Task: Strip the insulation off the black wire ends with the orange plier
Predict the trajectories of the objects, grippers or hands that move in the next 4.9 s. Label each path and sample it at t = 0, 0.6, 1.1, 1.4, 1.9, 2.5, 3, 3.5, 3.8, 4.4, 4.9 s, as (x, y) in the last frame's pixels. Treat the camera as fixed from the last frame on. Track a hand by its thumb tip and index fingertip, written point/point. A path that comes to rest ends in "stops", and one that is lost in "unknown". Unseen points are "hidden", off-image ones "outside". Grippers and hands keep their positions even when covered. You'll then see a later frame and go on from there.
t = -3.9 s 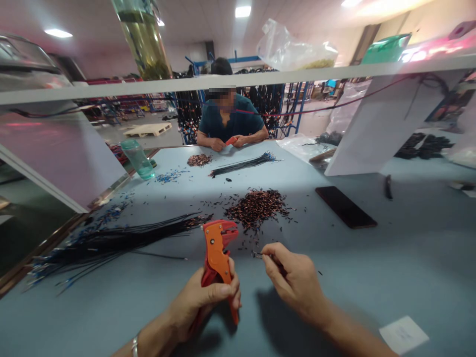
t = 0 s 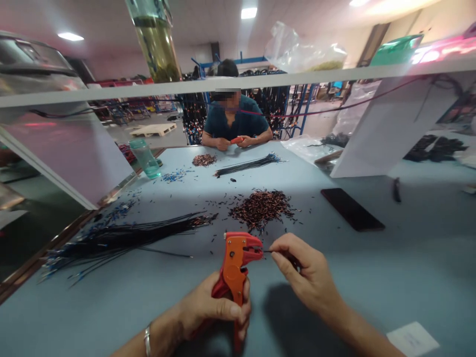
left hand: (244, 316)/(245, 298) (246, 322)/(247, 305) (246, 324)/(248, 306) (250, 321)/(244, 311) (250, 312)/(239, 313) (250, 309)/(239, 310) (251, 308)/(237, 305) (246, 307)/(244, 298) (246, 308)/(244, 298) (249, 318)/(246, 307) (250, 317)/(244, 311)

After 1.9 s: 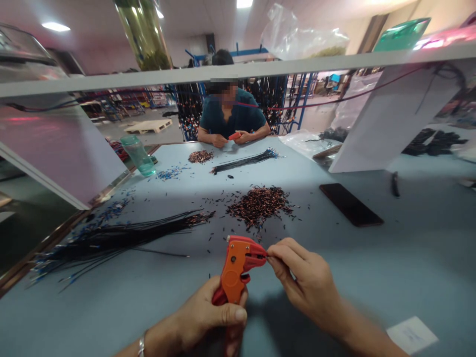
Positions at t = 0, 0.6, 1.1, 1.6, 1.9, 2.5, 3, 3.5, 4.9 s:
left hand: (248, 314)/(237, 315) (248, 311)/(237, 311) (249, 310)/(234, 306) (244, 309)/(242, 299) (244, 310)/(242, 299) (247, 321)/(244, 308) (249, 320)/(242, 312) (250, 315)/(239, 314) (246, 310)/(234, 306)

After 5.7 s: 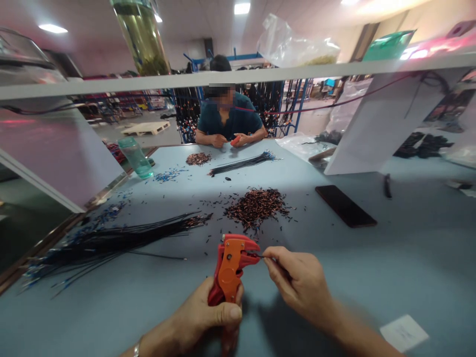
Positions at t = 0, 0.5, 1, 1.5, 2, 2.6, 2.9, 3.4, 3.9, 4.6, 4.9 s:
orange and red wire-stripping plier: (229, 274) (225, 267) (228, 270) (232, 280) (234, 282) (232, 282) (232, 283) (231, 279) (215, 259) (218, 265) (216, 272)
short black wire: (263, 257) (262, 258) (258, 264) (266, 256) (266, 257) (267, 259) (267, 259) (267, 259) (270, 245) (258, 254) (258, 261)
left hand: (243, 312)/(235, 312) (237, 303)/(238, 292) (239, 311)/(242, 296) (243, 332)/(244, 313) (244, 336)/(245, 317) (247, 327)/(241, 322) (250, 329)/(241, 324) (244, 322)/(233, 320) (227, 287)/(232, 276) (234, 298)/(235, 281) (236, 299)/(235, 289)
right hand: (270, 259)/(264, 263) (269, 260)/(262, 263) (264, 266)/(258, 272) (271, 258)/(264, 263) (272, 260)/(264, 263) (273, 261)/(262, 265) (272, 261)/(263, 266) (274, 264)/(264, 270) (278, 248)/(271, 253) (264, 256)/(259, 260) (261, 261)/(266, 276)

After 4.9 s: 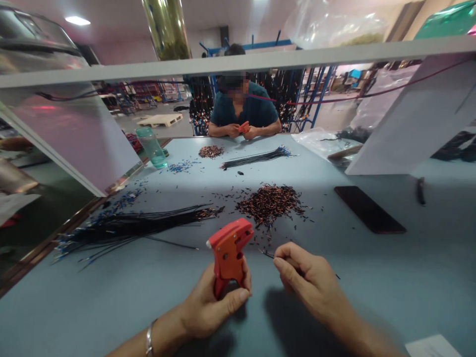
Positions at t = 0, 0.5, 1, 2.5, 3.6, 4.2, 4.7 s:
orange and red wire-stripping plier: (229, 264) (258, 300) (255, 293) (248, 263) (192, 224) (187, 226) (193, 229)
short black wire: (271, 257) (263, 272) hidden hidden (279, 239) (277, 268) (296, 284)
left hand: (249, 293)/(247, 282) (243, 290)/(253, 279) (239, 290)/(252, 276) (238, 273)/(239, 268) (198, 227)/(204, 223) (201, 238)/(206, 230) (206, 241)/(209, 233)
right hand: (275, 258)/(279, 273) (270, 282)/(272, 283) (265, 281)/(272, 292) (262, 267)/(265, 278) (281, 243)/(274, 247) (287, 270)/(280, 275) (316, 280)/(305, 264)

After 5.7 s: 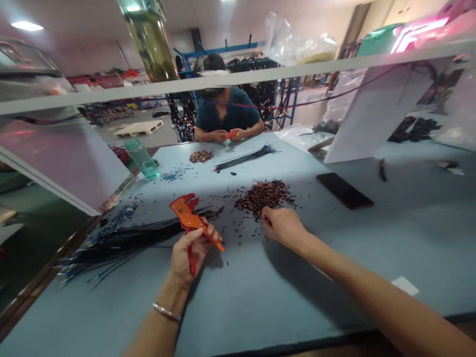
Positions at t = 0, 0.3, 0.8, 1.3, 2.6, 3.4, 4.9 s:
orange and red wire-stripping plier: (192, 222) (171, 221) (172, 220) (184, 221) (163, 223) (192, 223) (227, 232)
short black wire: (243, 265) (229, 266) hidden hidden hidden hidden (306, 204)
left hand: (202, 228)/(206, 222) (183, 225)/(187, 218) (184, 225)/(188, 220) (196, 227)/(200, 221) (176, 225)/(180, 219) (204, 231)/(209, 224) (233, 246)/(241, 239)
right hand: (269, 225)/(265, 228) (251, 258)/(249, 261) (268, 244)/(266, 248) (286, 230)/(283, 235) (245, 226)/(244, 225) (244, 221)/(245, 220) (313, 207)/(307, 210)

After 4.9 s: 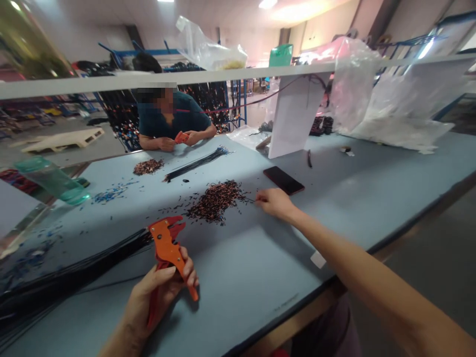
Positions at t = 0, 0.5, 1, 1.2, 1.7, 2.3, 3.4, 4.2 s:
orange and red wire-stripping plier: (169, 253) (171, 257) (177, 262) (188, 268) (194, 269) stops
short black wire: (254, 201) (232, 245) (227, 244) (225, 235) (224, 240) (220, 239) (221, 244) (221, 244)
left hand: (177, 267)/(187, 255) (179, 272)/(189, 259) (182, 285)/(194, 269) (190, 301)/(204, 283) (196, 306)/(209, 286) (194, 306)/(208, 286) (196, 309)/(209, 290) (198, 308)/(209, 290)
right hand: (259, 203)/(256, 207) (243, 241)/(240, 242) (231, 239)/(232, 245) (229, 233)/(229, 238) (229, 239)/(229, 246) (225, 238)/(224, 246) (225, 245)/(226, 254) (227, 245)/(221, 252)

